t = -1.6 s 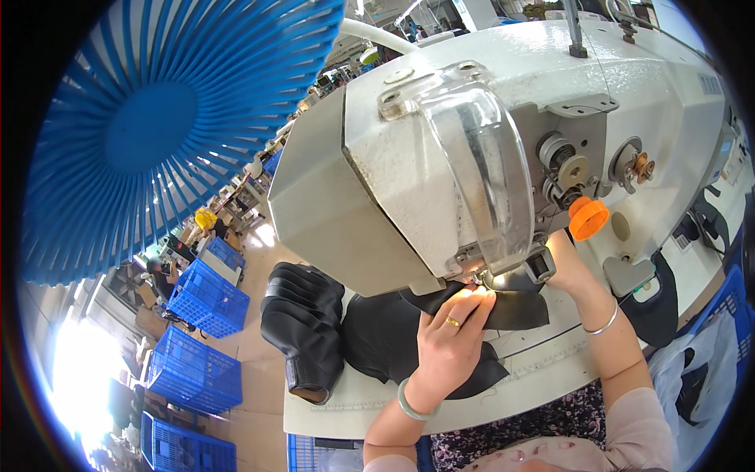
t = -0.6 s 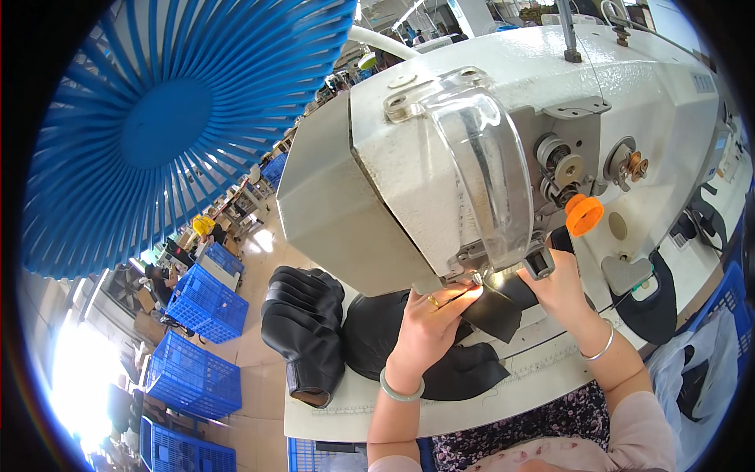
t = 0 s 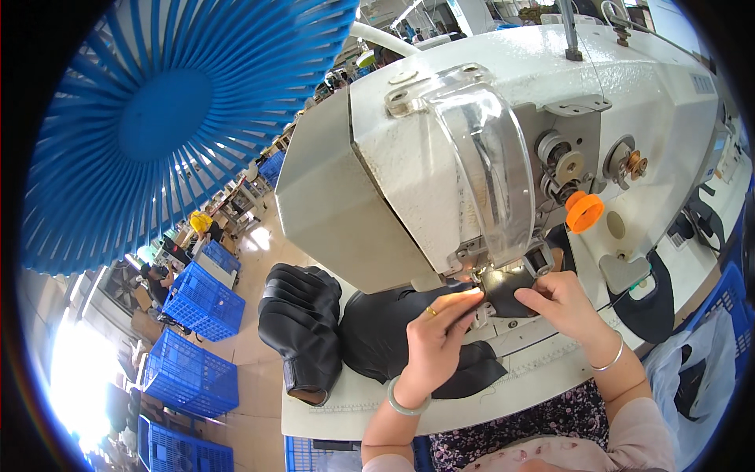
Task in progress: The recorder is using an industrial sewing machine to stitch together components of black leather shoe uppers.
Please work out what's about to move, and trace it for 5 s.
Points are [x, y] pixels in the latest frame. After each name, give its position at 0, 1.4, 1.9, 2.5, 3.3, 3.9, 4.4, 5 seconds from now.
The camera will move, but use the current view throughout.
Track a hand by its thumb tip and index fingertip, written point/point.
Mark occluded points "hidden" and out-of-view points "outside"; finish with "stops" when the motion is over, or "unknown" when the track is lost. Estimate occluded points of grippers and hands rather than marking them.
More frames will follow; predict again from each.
black leather shoe upper: [505, 293] [502, 298] [497, 298] [493, 302] [495, 305] [500, 308] [508, 301] [509, 293]
left hand: [469, 322]/[479, 291] [473, 319]/[484, 298] [468, 309]/[475, 293] [464, 303]/[474, 291] stops
right hand: [518, 294]/[538, 307] [510, 294]/[517, 317] [504, 286]/[513, 305] [503, 285]/[520, 289] [503, 289]/[521, 266] [504, 280]/[516, 262] [507, 275]/[517, 261] [513, 269]/[524, 264]

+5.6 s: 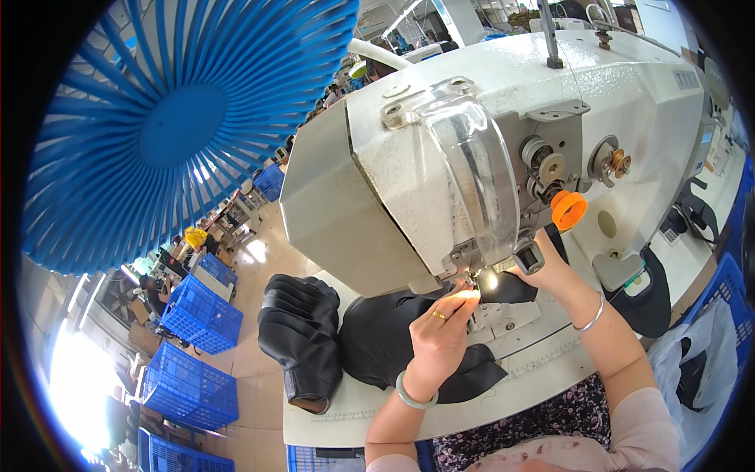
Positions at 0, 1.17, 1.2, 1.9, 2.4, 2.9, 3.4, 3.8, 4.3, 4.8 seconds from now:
black leather shoe upper: [507, 288] [515, 279] [515, 279] [519, 280] [514, 348] [504, 373] [496, 387] [493, 382] [496, 370] [499, 379]
left hand: [465, 308]/[475, 297] [459, 294]/[464, 291] [458, 294]/[463, 291] [453, 310]/[458, 307] [505, 389]/[503, 347] [491, 391]/[481, 368] [486, 387]/[474, 370] [490, 387]/[477, 360] [503, 401]/[499, 366] [503, 404]/[496, 373]
right hand: [497, 260]/[511, 256] [496, 229]/[494, 222] [495, 229]/[493, 222] [518, 237]/[523, 239] [580, 376]/[577, 364] [532, 381]/[525, 368] [517, 380]/[516, 361] [504, 380]/[503, 347] [497, 373]/[495, 364] [501, 380]/[497, 368]

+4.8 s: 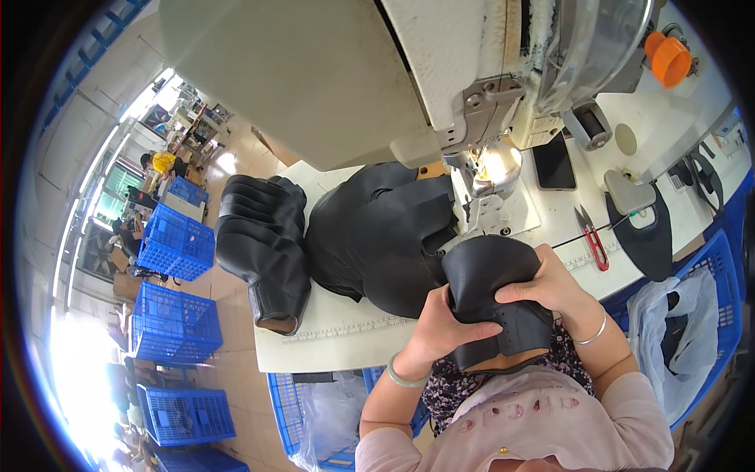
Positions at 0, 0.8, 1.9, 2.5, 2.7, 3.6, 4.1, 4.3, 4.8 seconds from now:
black leather shoe upper: [495, 297] [315, 326] [260, 256] [260, 276] stops
black leather heel section with tan lining: [702, 177] [702, 177] [702, 177] [696, 196] [696, 231] [522, 196] [512, 199] [512, 194] [509, 194]
flat black leather vamp piece: [377, 238] [377, 238] [377, 238] [377, 238] [392, 251] [430, 243] [457, 237] [458, 235] [464, 241]
left hand: [499, 327]/[490, 289] [302, 342]/[279, 313] [283, 273]/[257, 259] [335, 263]/[326, 244] [374, 255]/[367, 238] [435, 251]/[448, 201] [464, 241]/[480, 188] [464, 241]/[477, 189] [463, 235]/[477, 186]
right hand: [498, 298]/[492, 282] [506, 275]/[501, 281] [621, 258]/[621, 253] [711, 224]/[708, 229] [710, 252]/[708, 254] [540, 217]/[526, 203] [525, 213]/[509, 199] [526, 213]/[508, 197] [525, 205]/[507, 187]

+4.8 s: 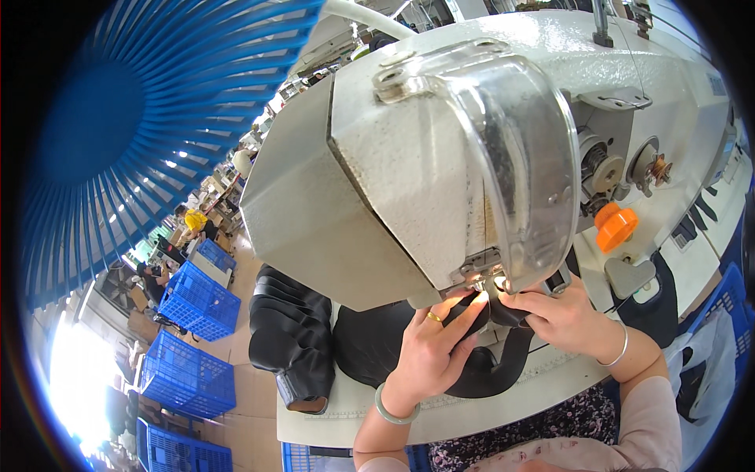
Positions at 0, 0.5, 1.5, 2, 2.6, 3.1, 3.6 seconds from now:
flat black leather vamp piece: [474, 342] [477, 346] [477, 368] [475, 363] [477, 366] [478, 360] [477, 357]
left hand: [471, 339]/[483, 300] [471, 337]/[482, 303] [459, 325]/[481, 299] [457, 321]/[479, 299] [462, 321]/[479, 301] [457, 317]/[475, 298] [454, 319]/[475, 298]
right hand: [526, 310]/[507, 299] [526, 307]/[504, 296] [506, 314]/[502, 354] [502, 308]/[500, 346] [503, 298]/[511, 340] [503, 292]/[510, 326] [504, 291]/[506, 325]

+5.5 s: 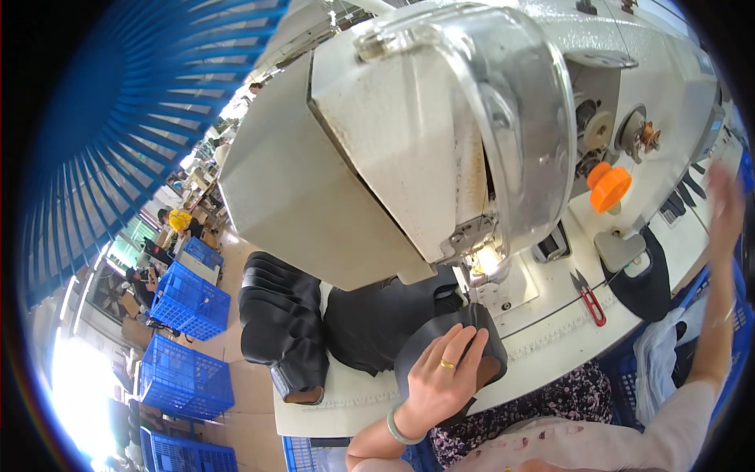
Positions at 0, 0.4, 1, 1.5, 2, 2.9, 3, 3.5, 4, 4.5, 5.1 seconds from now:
black leather heel section with tan lining: [486, 348] [485, 353] [485, 360] [488, 366] [487, 342] [487, 278] [485, 276] [486, 272] [484, 272] [486, 266] [486, 263]
flat black leather vamp piece: [427, 348] [431, 343] [434, 341] [441, 341] [476, 359] [501, 367] [514, 365] [477, 402] [482, 404] [474, 398] [469, 387]
red thread snips: [589, 299] [579, 289] [498, 316] [483, 307] [519, 357] [509, 324] [508, 321] [503, 304] [486, 306] [482, 308] [472, 307]
left hand: [465, 359]/[484, 336] [463, 360]/[478, 338] [458, 359]/[474, 339] [450, 361]/[470, 338] [447, 336]/[445, 289] [488, 315]/[457, 286] [499, 316]/[462, 296] [470, 323]/[462, 335] [476, 323]/[470, 336] [470, 327]/[469, 337] [462, 336]/[468, 336]
right hand: [715, 163]/[711, 149] [592, 295]/[595, 284] [499, 318]/[514, 326] [488, 317]/[506, 326] [522, 337]/[512, 303] [523, 246]/[508, 233] [520, 240]/[504, 229] [498, 318]/[514, 294] [492, 313]/[513, 306] [490, 312]/[513, 306] [482, 312]/[505, 307]

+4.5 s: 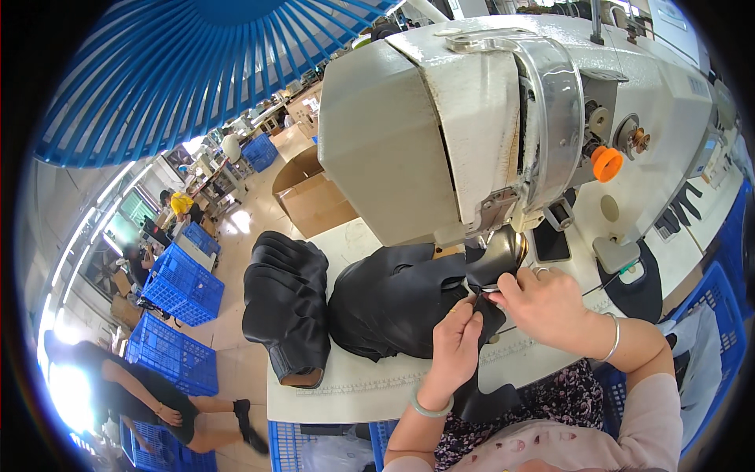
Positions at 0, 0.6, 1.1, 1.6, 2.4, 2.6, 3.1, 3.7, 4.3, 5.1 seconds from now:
flat black leather vamp piece: [478, 383] [472, 373] [466, 365] [471, 374] [461, 366] [483, 359] [519, 351] [545, 349] [594, 317] [579, 313]
red thread snips: [493, 289] [486, 286] [485, 286] [482, 286] [494, 321] [521, 316] [561, 309] [587, 308] [683, 302] [635, 289]
left hand: [477, 314]/[475, 324] [469, 322]/[474, 324] [461, 318]/[475, 319] [468, 323]/[481, 323] [444, 360]/[452, 363] [474, 358]/[477, 363] [510, 362]/[501, 360] [535, 361]/[528, 353] [575, 343]/[591, 324] [558, 353]/[570, 323]
right hand: [497, 299]/[519, 294] [490, 298]/[512, 293] [487, 298]/[509, 286] [493, 295]/[510, 288] [471, 341]/[469, 329] [492, 329]/[495, 328] [533, 320]/[541, 324] [559, 316]/[566, 321] [670, 303]/[662, 303] [620, 295]/[624, 287]

